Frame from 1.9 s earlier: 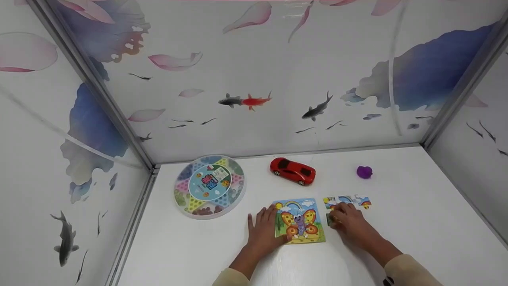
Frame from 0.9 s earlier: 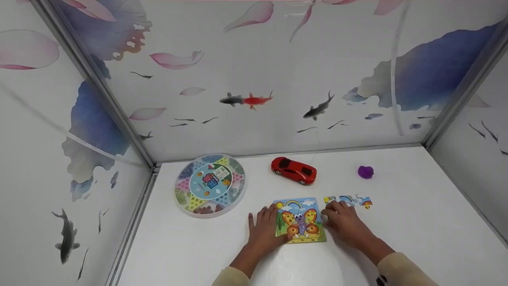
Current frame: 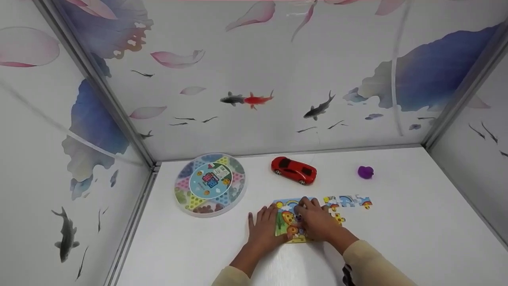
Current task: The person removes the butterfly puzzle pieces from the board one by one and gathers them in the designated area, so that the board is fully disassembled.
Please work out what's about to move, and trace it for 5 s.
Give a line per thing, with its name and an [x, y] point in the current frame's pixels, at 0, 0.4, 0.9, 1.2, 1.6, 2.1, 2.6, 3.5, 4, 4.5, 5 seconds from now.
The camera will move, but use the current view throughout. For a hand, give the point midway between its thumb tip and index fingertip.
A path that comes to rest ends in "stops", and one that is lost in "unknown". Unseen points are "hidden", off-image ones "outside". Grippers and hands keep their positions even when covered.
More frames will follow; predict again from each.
purple butterfly-face puzzle piece: [299, 218] [299, 218] [299, 218] [299, 219] [298, 219] [298, 219] [299, 219] [320, 218] [339, 218] [351, 219] [352, 218]
right hand: [298, 220] [299, 218] [298, 216] [298, 220] [296, 223] [296, 224] [295, 223] [318, 220] [340, 220] [350, 224] [350, 223]

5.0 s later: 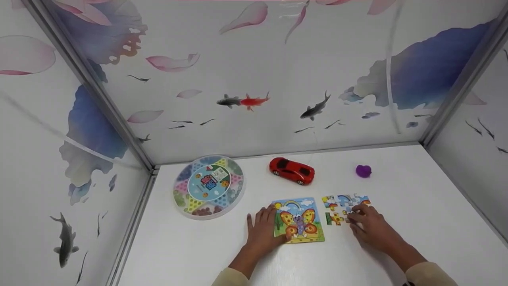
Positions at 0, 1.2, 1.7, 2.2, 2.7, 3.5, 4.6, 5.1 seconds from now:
yellow right-wing puzzle piece: [312, 217] [312, 217] [312, 217] [312, 217] [310, 217] [309, 217] [342, 214] [366, 215]
right hand: [349, 222] [324, 217] [308, 219] [310, 221] [310, 220] [309, 223] [342, 216] [365, 219]

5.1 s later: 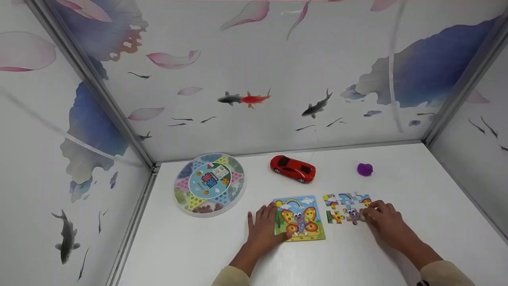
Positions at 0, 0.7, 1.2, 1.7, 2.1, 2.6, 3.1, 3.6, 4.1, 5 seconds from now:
right hand: [366, 218] [369, 218] [370, 219] [352, 214] [310, 216] [286, 230] [285, 232] [283, 230] [282, 227] [282, 232]

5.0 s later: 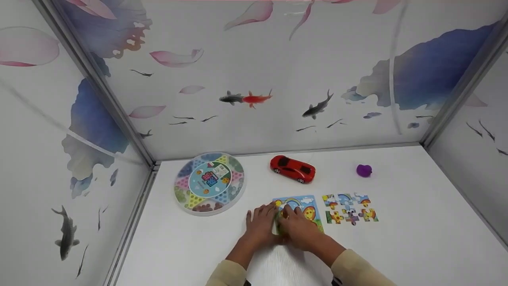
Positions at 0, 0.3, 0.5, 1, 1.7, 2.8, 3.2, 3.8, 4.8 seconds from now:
green corner puzzle piece with orange wing: [282, 228] [281, 226] [283, 226] [315, 227] [339, 235] [339, 236] [337, 234] hidden hidden
right hand: [282, 231] [283, 233] [285, 232] [312, 231] [337, 240] [338, 242] [335, 240] [306, 228] [299, 230]

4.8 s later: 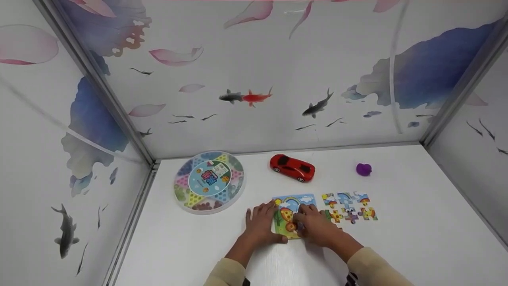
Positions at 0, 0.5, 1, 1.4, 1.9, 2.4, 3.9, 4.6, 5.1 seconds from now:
butterfly-body puzzle piece with orange wings: [300, 230] [299, 229] [298, 229] [298, 228] [308, 225] [334, 226] [352, 231] [356, 230] [359, 230]
right hand: [298, 228] [298, 227] [297, 227] [298, 229] [309, 227] [338, 228] [356, 237] [324, 226] [309, 224]

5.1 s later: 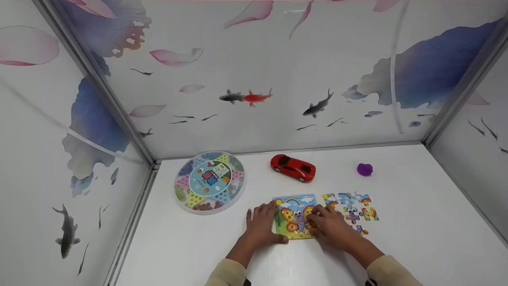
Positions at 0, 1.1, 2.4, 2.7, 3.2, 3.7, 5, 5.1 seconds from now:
yellow-green corner puzzle piece with orange wing: [314, 230] [312, 229] [313, 227] [313, 227] [326, 223] [341, 225] [375, 229] [375, 230]
right hand: [309, 224] [310, 227] [310, 228] [312, 225] [324, 220] [338, 224] [373, 233] [373, 233]

